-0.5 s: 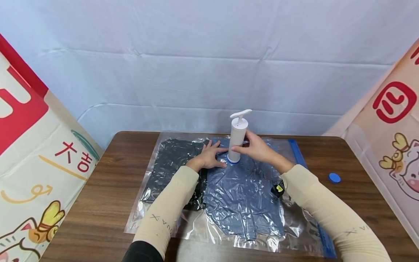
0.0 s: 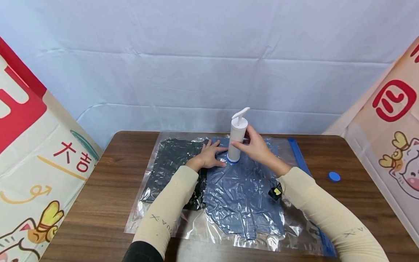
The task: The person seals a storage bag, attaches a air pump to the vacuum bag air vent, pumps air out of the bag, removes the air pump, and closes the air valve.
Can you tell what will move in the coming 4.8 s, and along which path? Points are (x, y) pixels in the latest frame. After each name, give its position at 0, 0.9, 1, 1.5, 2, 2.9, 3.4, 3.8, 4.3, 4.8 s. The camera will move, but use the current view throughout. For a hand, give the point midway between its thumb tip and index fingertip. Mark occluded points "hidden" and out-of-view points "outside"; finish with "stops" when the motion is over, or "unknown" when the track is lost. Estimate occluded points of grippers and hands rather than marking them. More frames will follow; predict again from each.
right hand: (239, 133) (239, 134) (239, 134) (238, 136) (239, 135) (241, 132) (244, 126) stops

